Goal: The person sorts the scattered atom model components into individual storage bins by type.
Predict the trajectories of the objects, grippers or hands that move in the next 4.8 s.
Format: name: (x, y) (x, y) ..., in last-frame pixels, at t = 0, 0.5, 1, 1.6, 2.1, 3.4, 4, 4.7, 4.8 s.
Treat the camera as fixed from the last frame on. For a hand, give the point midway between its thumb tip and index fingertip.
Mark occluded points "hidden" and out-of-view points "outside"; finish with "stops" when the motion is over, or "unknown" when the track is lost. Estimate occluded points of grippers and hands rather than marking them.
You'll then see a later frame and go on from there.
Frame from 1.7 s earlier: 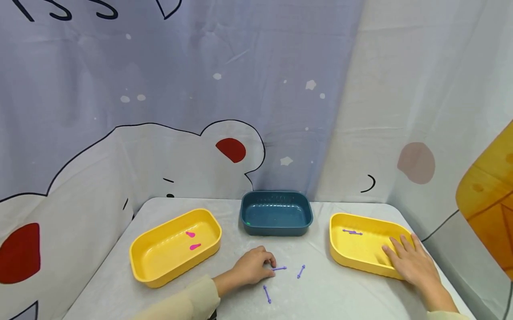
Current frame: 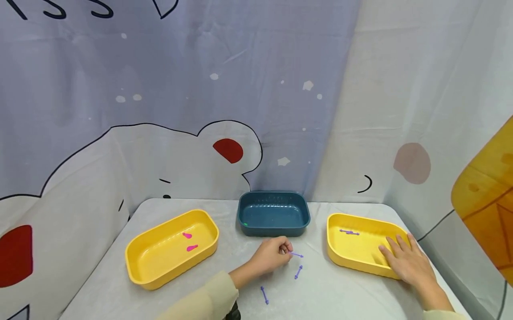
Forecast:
purple bond stick: (296, 255) (309, 248) (323, 240) (341, 234) (347, 230) (350, 234) stops
left hand: (288, 252) (300, 246) (314, 239) (331, 233) (335, 229) (337, 224) (314, 232) (290, 247) (285, 250)

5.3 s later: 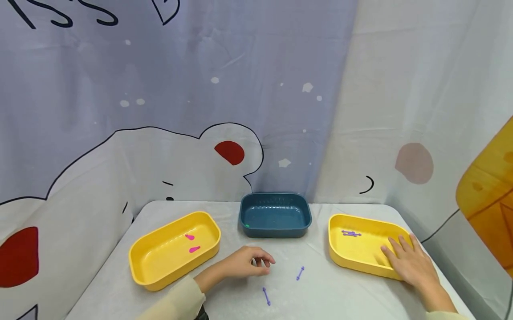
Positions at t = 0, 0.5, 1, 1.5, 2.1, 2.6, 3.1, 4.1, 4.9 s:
purple bond stick: (266, 296) (266, 296) (266, 296) (267, 297) (274, 285) (286, 274) (299, 263) (330, 246) (347, 232)
left hand: (269, 265) (261, 278) (262, 288) (263, 289) (267, 279) (278, 270) (292, 260) (321, 244) (337, 232)

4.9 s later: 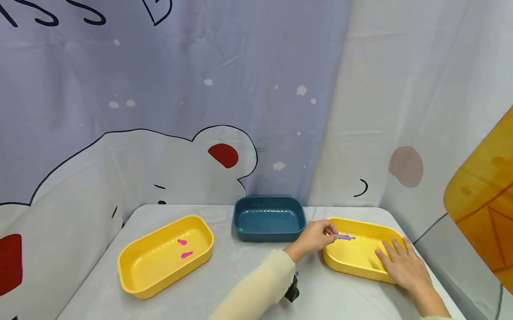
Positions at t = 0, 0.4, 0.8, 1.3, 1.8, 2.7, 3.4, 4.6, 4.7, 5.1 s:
purple bond stick: (341, 236) (345, 236) (345, 254) (345, 254) hidden hidden hidden hidden hidden hidden
left hand: (331, 235) (337, 236) (340, 235) (327, 233) (315, 241) (297, 265) (288, 282) (288, 281) (288, 279) (287, 272)

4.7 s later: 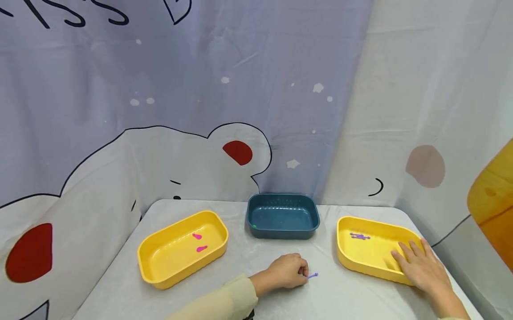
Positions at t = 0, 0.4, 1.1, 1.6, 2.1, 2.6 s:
purple bond stick: (312, 276) (313, 270) (327, 253) (351, 244) (361, 236) (365, 260)
left hand: (302, 276) (301, 270) (319, 252) (340, 242) (351, 236) (353, 231)

